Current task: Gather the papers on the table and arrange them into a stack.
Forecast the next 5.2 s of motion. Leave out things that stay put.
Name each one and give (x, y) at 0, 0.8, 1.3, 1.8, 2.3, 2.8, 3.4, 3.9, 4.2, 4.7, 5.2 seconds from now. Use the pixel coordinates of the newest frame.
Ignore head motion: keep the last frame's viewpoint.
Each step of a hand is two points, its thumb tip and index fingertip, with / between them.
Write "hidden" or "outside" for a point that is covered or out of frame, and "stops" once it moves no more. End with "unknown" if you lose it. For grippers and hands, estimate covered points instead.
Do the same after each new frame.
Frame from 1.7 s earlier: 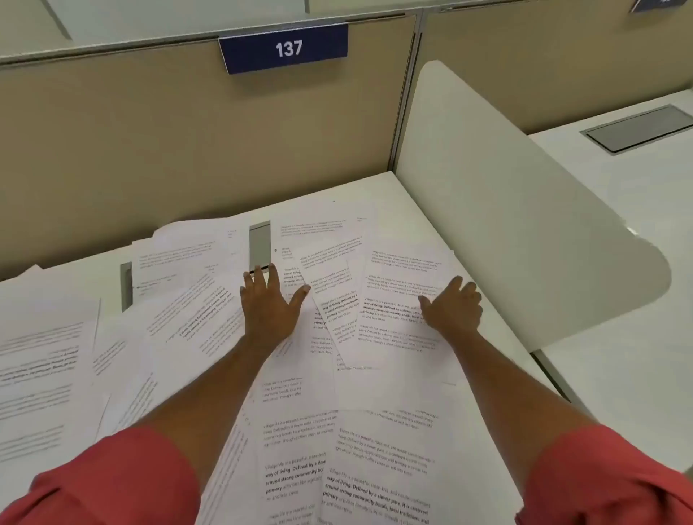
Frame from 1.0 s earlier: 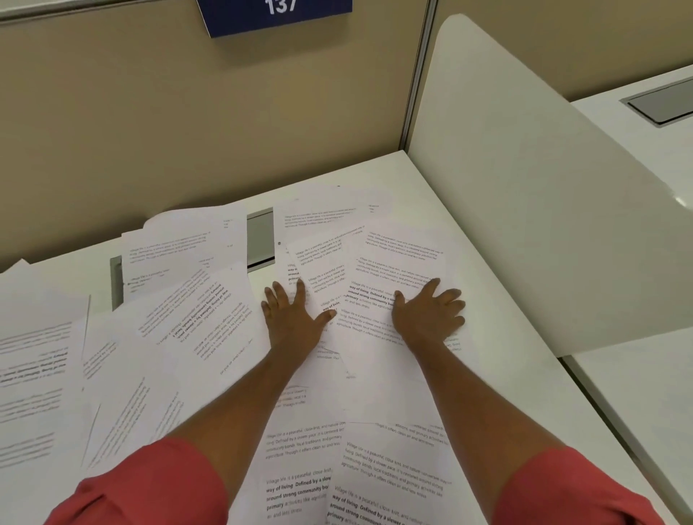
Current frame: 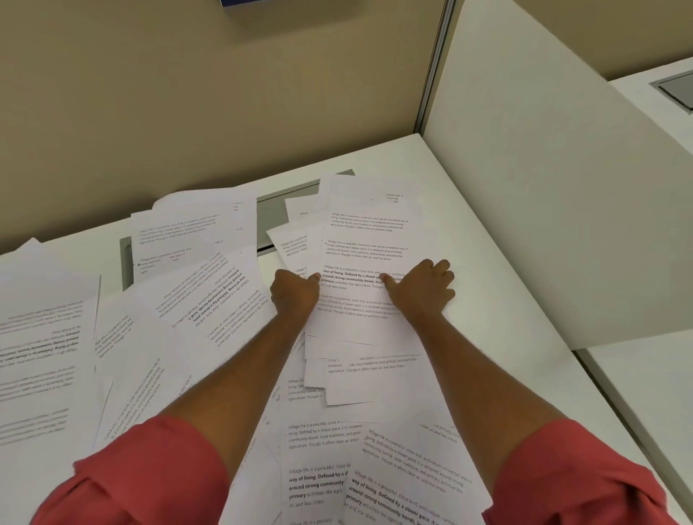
stack of printed white papers: (363, 276) (347, 310) (342, 352) (349, 373) (343, 387) (336, 397) (335, 402) (336, 412) (337, 407) (330, 405) (303, 399)
left hand: (321, 274)/(296, 278) (314, 318)/(299, 317) (305, 373)/(286, 340) (318, 388)/(295, 361) (303, 394)/(280, 367) (303, 409)/(288, 379) (288, 426)/(277, 387) (293, 447)/(281, 402) (300, 433)/(276, 414) (294, 418)/(248, 436) (270, 433)/(244, 434)
right hand: (385, 275)/(426, 272) (382, 308)/(414, 300) (369, 360)/(406, 321) (393, 494)/(372, 388) outside/(373, 444) (385, 468)/(403, 396) (439, 442)/(456, 415) (407, 365)/(422, 340) (416, 351)/(455, 337) (379, 360)/(397, 329) (336, 321)/(355, 282)

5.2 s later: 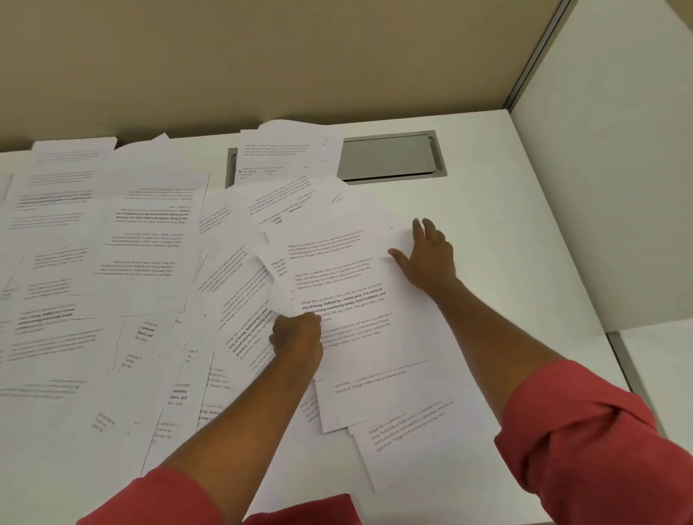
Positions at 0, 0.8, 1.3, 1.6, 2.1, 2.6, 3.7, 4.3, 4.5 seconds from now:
stack of printed white papers: (352, 303) (343, 301) (341, 300) (339, 301) (326, 307) (332, 309) (314, 298) stops
left hand: (321, 319)/(299, 317) (328, 322)/(306, 301) (292, 290)/(302, 290) (285, 296)/(302, 299) (266, 298)/(274, 311) (268, 293)/(282, 299) (285, 297)/(281, 279) (291, 289)/(284, 278) (292, 297)/(290, 284)
right hand: (393, 250)/(416, 223) (404, 268)/(429, 260) (373, 299)/(402, 262) (371, 300)/(398, 258) (345, 293)/(369, 251) (290, 351)/(306, 308) (338, 281)/(365, 264) (342, 269)/(373, 268) (352, 263)/(383, 257)

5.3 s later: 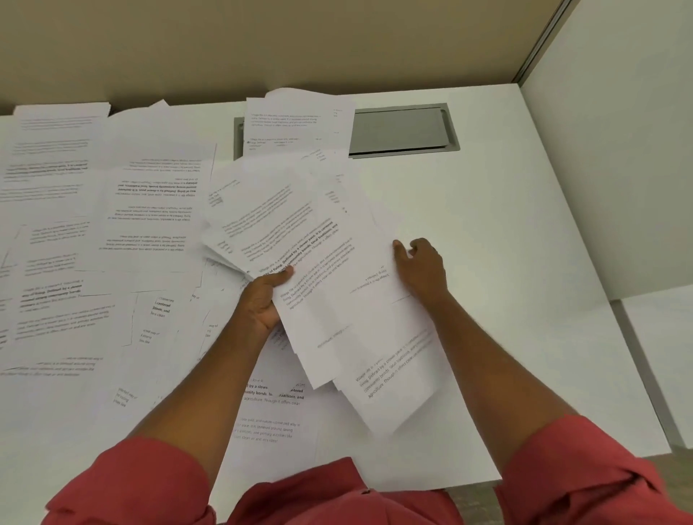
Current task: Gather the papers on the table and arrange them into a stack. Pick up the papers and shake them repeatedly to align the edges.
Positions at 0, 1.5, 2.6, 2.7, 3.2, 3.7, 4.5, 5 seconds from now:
stack of printed white papers: (323, 276) (323, 287) (299, 291) (302, 291) (293, 257) (271, 133) (275, 136) (275, 151)
left hand: (296, 274)/(303, 264) (287, 279)/(290, 267) (271, 297)/(270, 280) (274, 299)/(274, 281) (264, 282)/(266, 259) (230, 190)/(219, 165) (244, 198)/(211, 169) (235, 214)/(193, 180)
right hand: (397, 244)/(408, 250) (382, 257)/(401, 271) (326, 275)/(347, 278) (324, 281)/(349, 274) (330, 273)/(334, 253) (330, 184)/(343, 165) (317, 190)/(349, 162) (323, 191)/(385, 142)

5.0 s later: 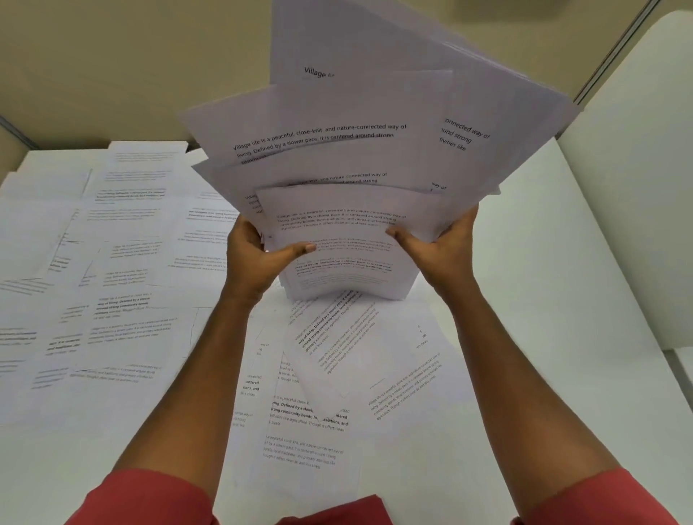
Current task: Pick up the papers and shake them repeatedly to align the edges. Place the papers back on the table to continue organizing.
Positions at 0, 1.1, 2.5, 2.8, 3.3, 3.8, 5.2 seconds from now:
stack of printed white papers: (352, 189) (344, 222) (339, 269) (345, 311) (342, 318) (363, 326) (332, 309)
small bunch of printed white sheets: (204, 229) (204, 229) (204, 229) (204, 229) (204, 229) (204, 229) (215, 242)
left hand: (312, 242)/(280, 210) (321, 274)/(287, 243) (307, 273)/(297, 265) (331, 331)/(291, 323) (346, 347)/(291, 335) (339, 330)/(301, 323) (205, 269)/(159, 271)
right hand: (390, 226)/(447, 185) (374, 263)/(416, 223) (353, 258)/(364, 242) (357, 295)/(378, 272) (356, 301)/(388, 279) (377, 306)/(395, 295) (351, 290)/(369, 282)

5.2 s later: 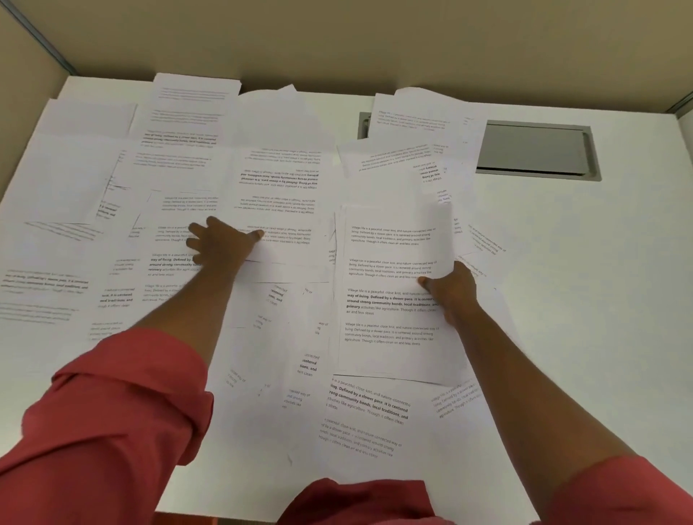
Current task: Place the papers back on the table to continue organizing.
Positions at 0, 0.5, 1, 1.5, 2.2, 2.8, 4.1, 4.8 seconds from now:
stack of printed white papers: (395, 292) (390, 296) (439, 304) (489, 300) (441, 292) (401, 306) (265, 309) (211, 284)
small bunch of printed white sheets: (276, 206) (291, 220) (328, 239) (362, 258) (372, 262) hidden hidden hidden
left hand: (261, 233)/(212, 230) (274, 251)/(243, 241) (297, 278)/(279, 248) (335, 296)/(312, 259) (387, 297)/(369, 266) (375, 302)/(343, 277) (225, 311)/(208, 290) (173, 296)/(151, 273)
right hand: (420, 275)/(439, 267) (415, 284)/(435, 275) (468, 296)/(483, 284) (526, 293)/(535, 284) (466, 279)/(477, 274) (430, 306)/(466, 297) (303, 312)/(316, 307) (235, 288)/(263, 271)

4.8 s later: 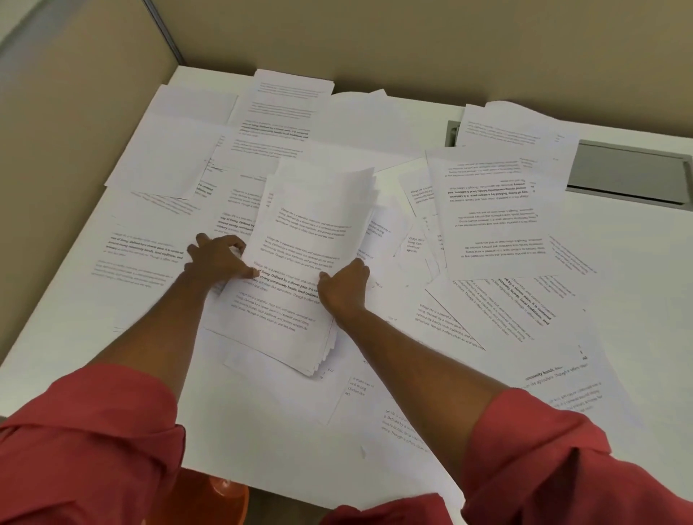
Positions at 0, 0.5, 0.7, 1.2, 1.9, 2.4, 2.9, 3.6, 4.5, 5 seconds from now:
stack of printed white papers: (298, 268) (309, 280) (340, 293) (315, 269) (297, 268) (317, 293) (299, 284) (249, 265) (273, 267) (324, 285)
left hand: (260, 275)/(240, 251) (274, 283)/(256, 256) (300, 301)/(280, 273) (272, 276)/(259, 261) (276, 265)/(251, 246) (290, 290)/(271, 267) (271, 280)/(248, 258) (220, 263)/(200, 237) (253, 279)/(234, 257) (296, 276)/(279, 236)
right hand: (326, 274)/(350, 261) (347, 298)/(367, 283) (383, 313)/(396, 294) (355, 286)/(363, 263) (326, 283)/(354, 276) (341, 314)/(362, 309) (319, 297)/(341, 293) (267, 290)/(291, 282) (302, 282)/(331, 274) (338, 312)/(371, 307)

